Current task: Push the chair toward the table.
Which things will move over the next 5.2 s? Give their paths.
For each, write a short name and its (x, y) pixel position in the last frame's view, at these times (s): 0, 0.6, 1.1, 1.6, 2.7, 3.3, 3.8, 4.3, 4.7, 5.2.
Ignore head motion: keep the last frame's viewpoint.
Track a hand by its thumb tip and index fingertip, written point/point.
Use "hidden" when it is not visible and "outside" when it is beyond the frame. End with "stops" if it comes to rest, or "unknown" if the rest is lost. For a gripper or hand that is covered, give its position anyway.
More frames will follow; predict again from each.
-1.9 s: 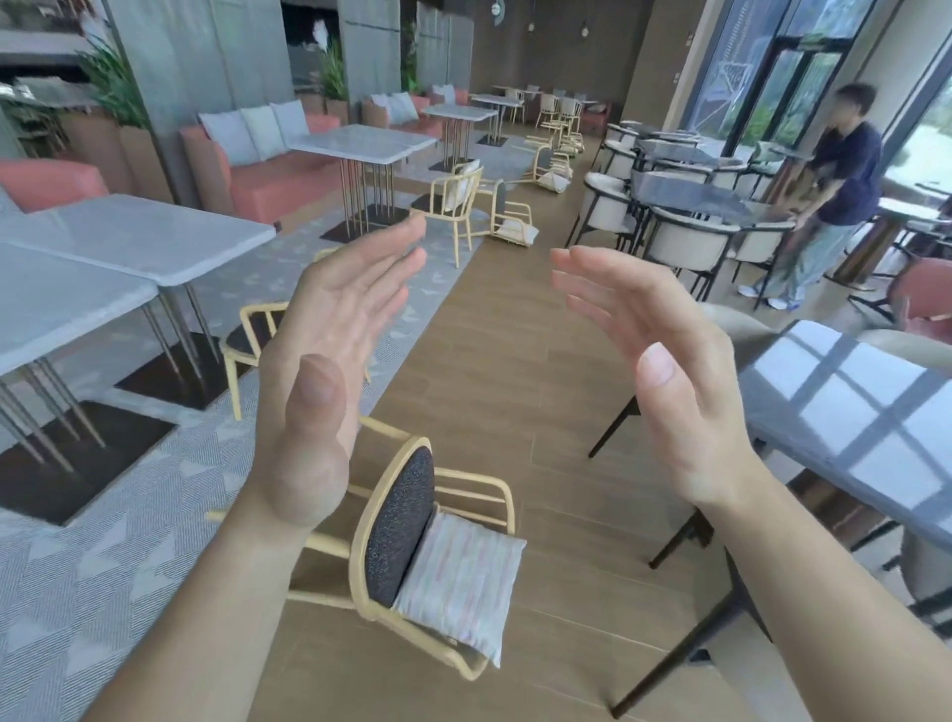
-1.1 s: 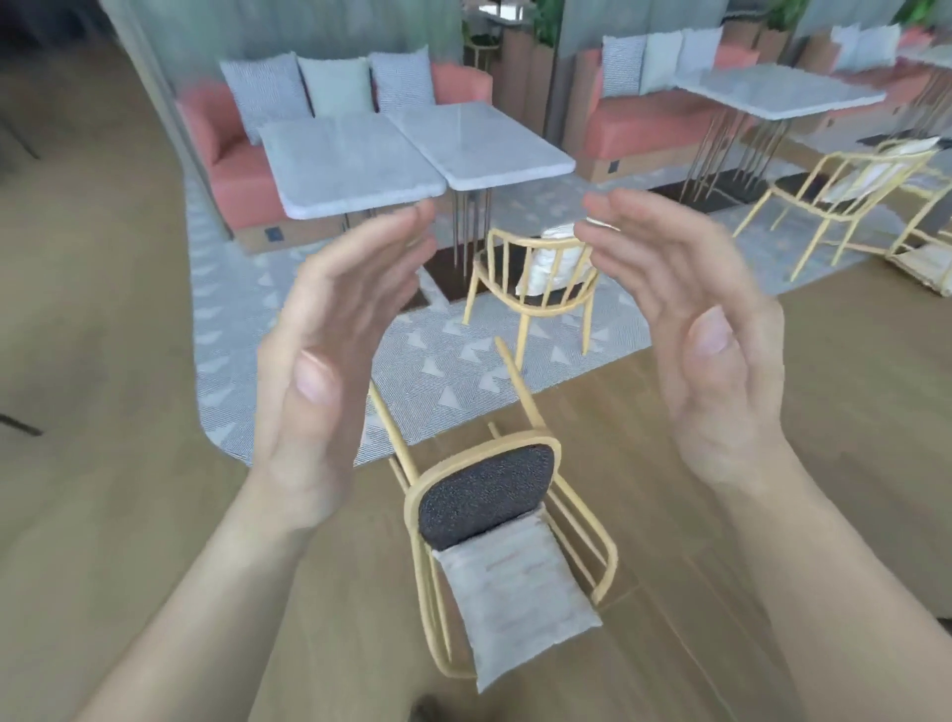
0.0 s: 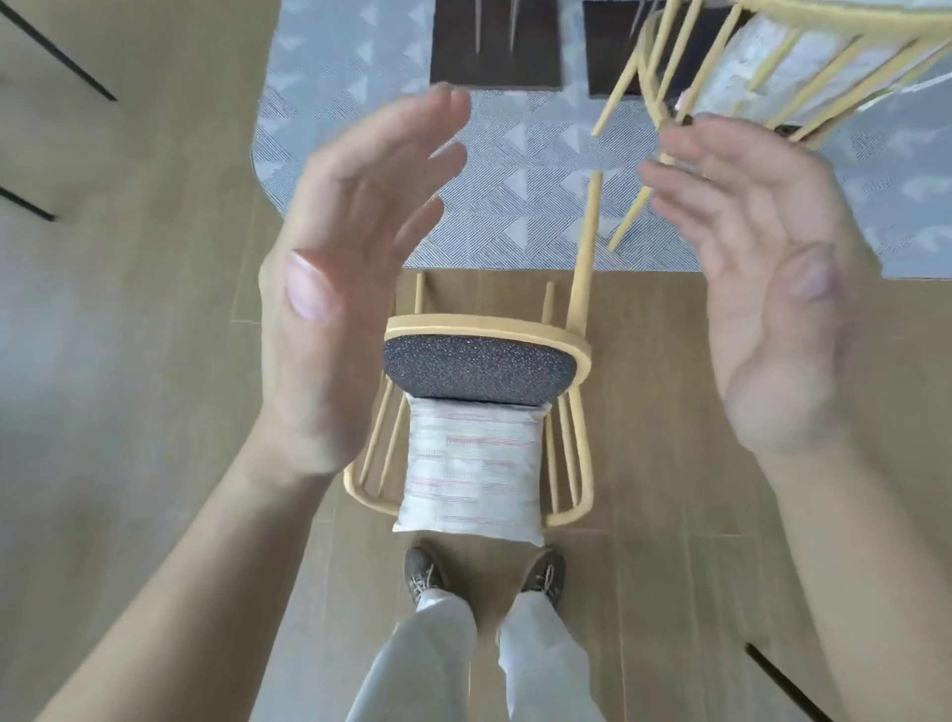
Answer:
wooden armchair with striped cushion: (476, 399) (476, 399) (476, 399) (476, 401) (501, 239) hidden hidden (502, 84) stops

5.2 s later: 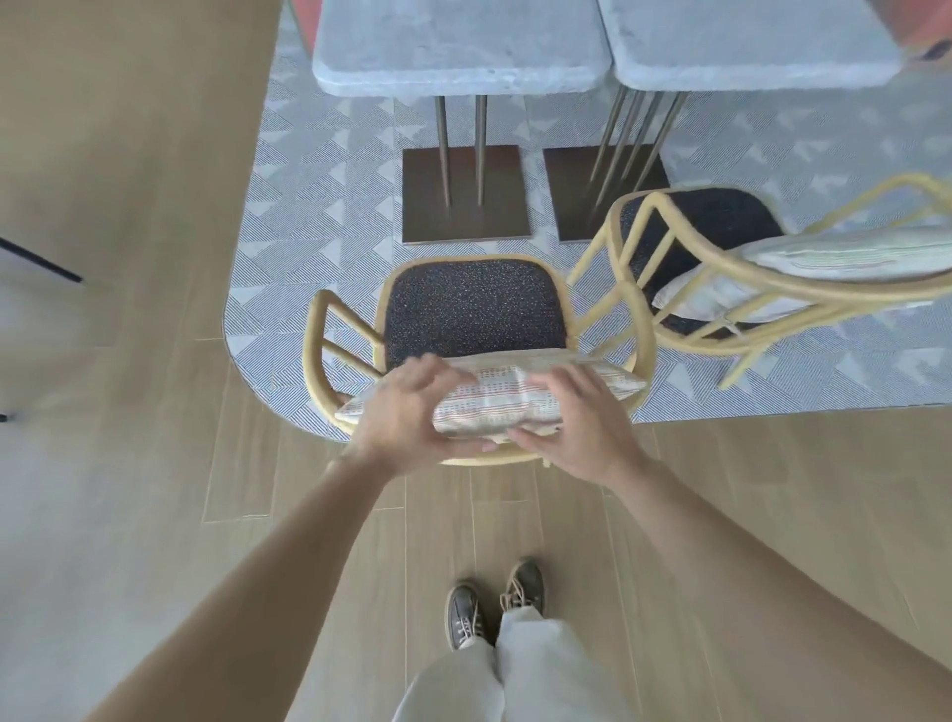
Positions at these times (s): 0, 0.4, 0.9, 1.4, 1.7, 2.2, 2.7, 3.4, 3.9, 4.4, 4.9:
wooden armchair with striped cushion: (476, 351) (480, 348) (490, 296) (481, 266) (480, 268) (478, 220) (474, 207) (474, 277) (478, 281) stops
left hand: (493, 440)/(474, 383) (474, 455)/(475, 443) (471, 376)/(469, 375) (478, 330)/(471, 328) (478, 327)/(472, 325) (475, 263)/(472, 261) (477, 234)/(468, 239) (475, 316)/(472, 314) (485, 323)/(483, 322) (488, 330)/(484, 325) (487, 332)/(484, 329)
right hand: (507, 428)/(528, 382) (512, 452)/(526, 430) (532, 384)/(543, 375) (520, 324)/(526, 316) (538, 309)/(538, 315) (511, 262)/(529, 254) (503, 233)/(527, 228) (535, 301)/(537, 308) (539, 315)/(548, 316) (537, 324)/(552, 319) (535, 327)/(549, 320)

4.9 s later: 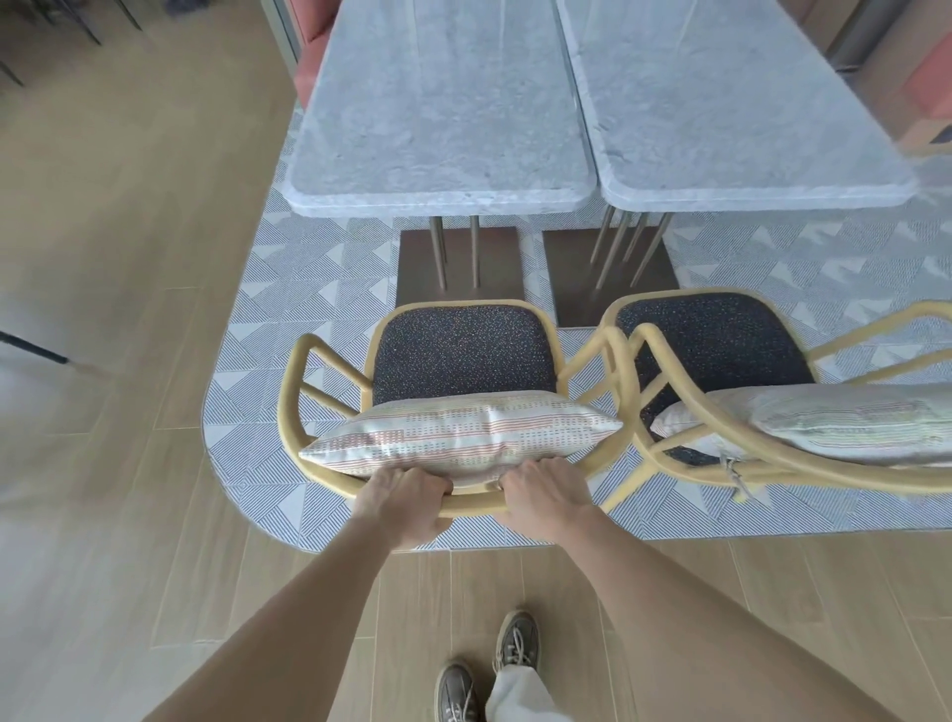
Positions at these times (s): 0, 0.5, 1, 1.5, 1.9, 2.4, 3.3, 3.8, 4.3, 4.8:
left hand: (443, 509)/(441, 500) (374, 390)/(394, 379) unknown
right hand: (501, 502)/(519, 491) (479, 416)/(487, 381) unknown

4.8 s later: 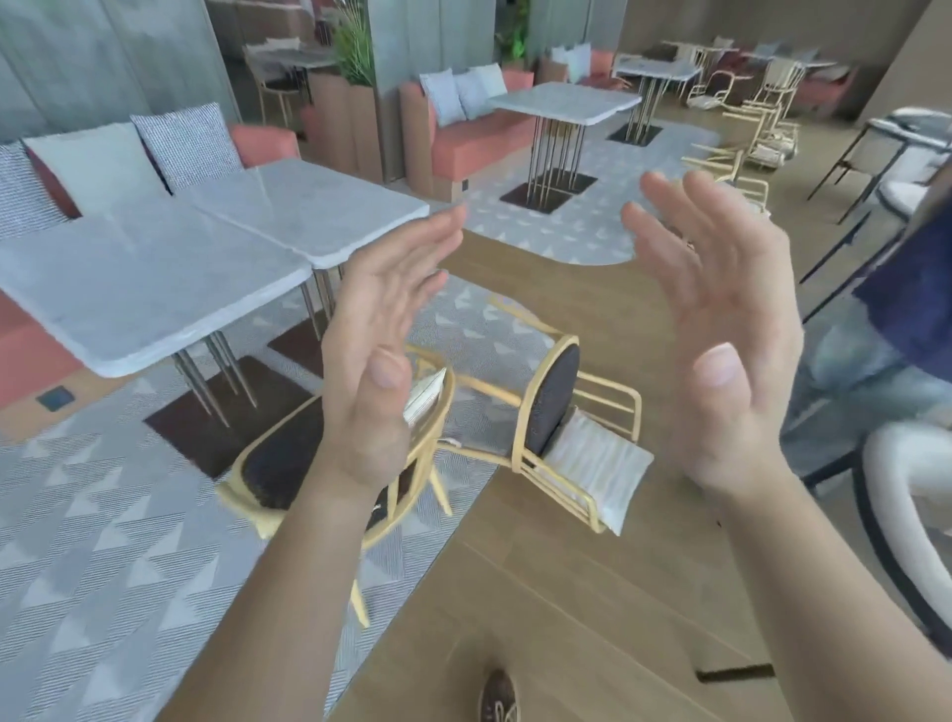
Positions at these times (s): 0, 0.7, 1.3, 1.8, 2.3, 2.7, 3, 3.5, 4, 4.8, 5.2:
wooden armchair with striped cushion: (562, 424) (562, 424) (562, 424) (562, 424) (562, 424) (555, 439) (554, 431) (541, 373) (502, 329) (447, 287) (451, 281)
left hand: (409, 312)/(456, 213) (747, 147)/(722, 129) (701, 234)/(664, 231) (616, 393)/(588, 391) (585, 446)/(566, 446) (579, 461)/(550, 470) (577, 455)/(548, 462) (563, 385)/(527, 403) (511, 338)/(485, 355) (446, 288)/(433, 298) (438, 278)/(430, 279)
right hand: (686, 308)/(669, 196) (851, 159)/(818, 130) (729, 233)/(701, 224) (622, 373)/(610, 365) (593, 432)/(587, 423) (590, 433)/(582, 420) (589, 430)/(580, 419) (578, 365)/(570, 361) (532, 310)/(527, 326) (465, 270)/(467, 287) (463, 265)/(462, 275)

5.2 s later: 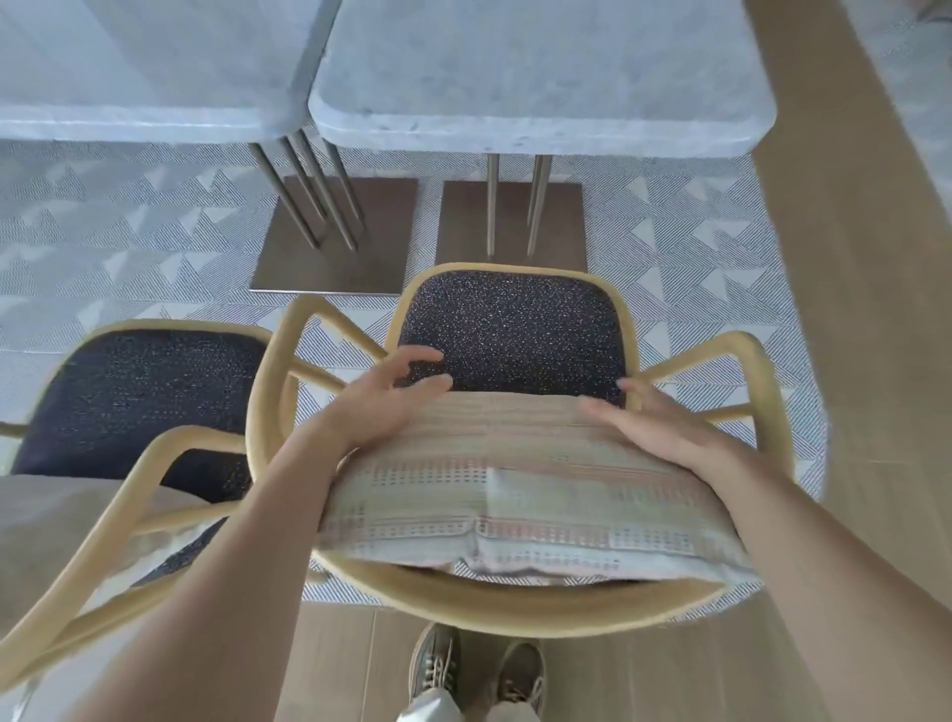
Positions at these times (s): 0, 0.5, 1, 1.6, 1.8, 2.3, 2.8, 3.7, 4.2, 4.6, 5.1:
wooden armchair with striped cushion: (513, 395) (489, 526) (504, 449) (512, 339) (510, 297) (506, 292) (514, 381) (513, 466) (518, 465) (521, 466) (522, 495)
left hand: (449, 372)/(448, 352) (327, 405)/(343, 352) (474, 621)/(478, 554) (488, 462)/(471, 450) (489, 413)/(471, 404) (494, 406)/(482, 402) (491, 532)/(480, 508) (484, 652)/(470, 629) (499, 658)/(479, 635) (501, 671)/(481, 635) outside/(504, 689)
right hand: (574, 394)/(603, 385) (626, 416)/(642, 342) (492, 635)/(525, 581) (541, 456)/(545, 458) (536, 410)/(541, 408) (525, 409)/(547, 405) (554, 523)/(561, 518) (550, 660)/(559, 637) (560, 662)/(568, 642) (571, 671)/(570, 653) outside/(568, 664)

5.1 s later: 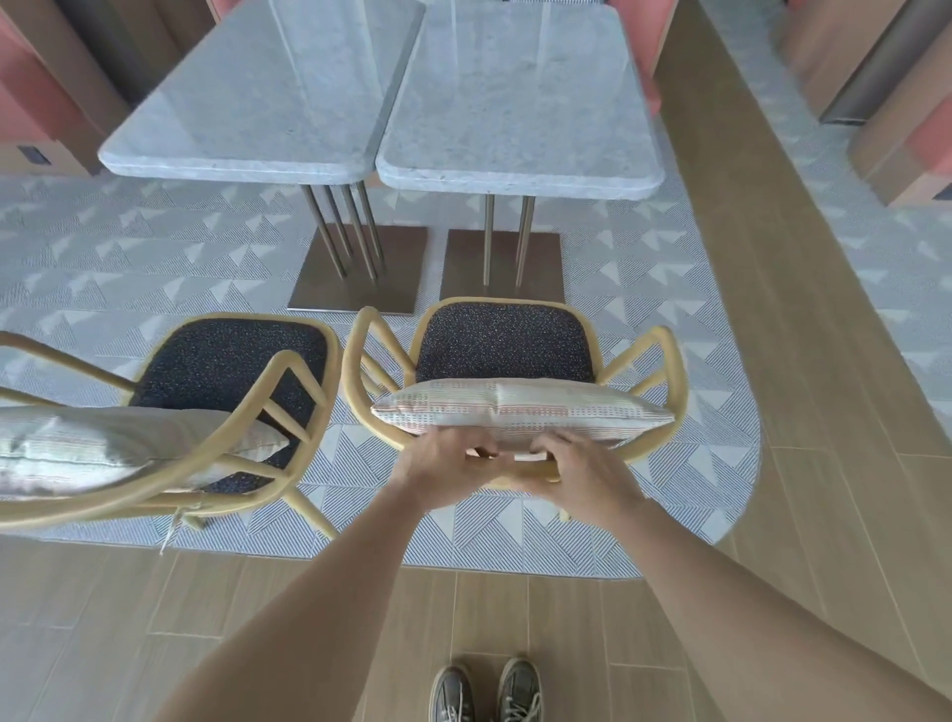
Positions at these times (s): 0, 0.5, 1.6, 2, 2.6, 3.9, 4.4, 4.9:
left hand: (510, 458)/(498, 455) (222, 45)/(359, 34) unknown
right hand: (508, 479)/(534, 452) (765, 191)/(742, 104) unknown

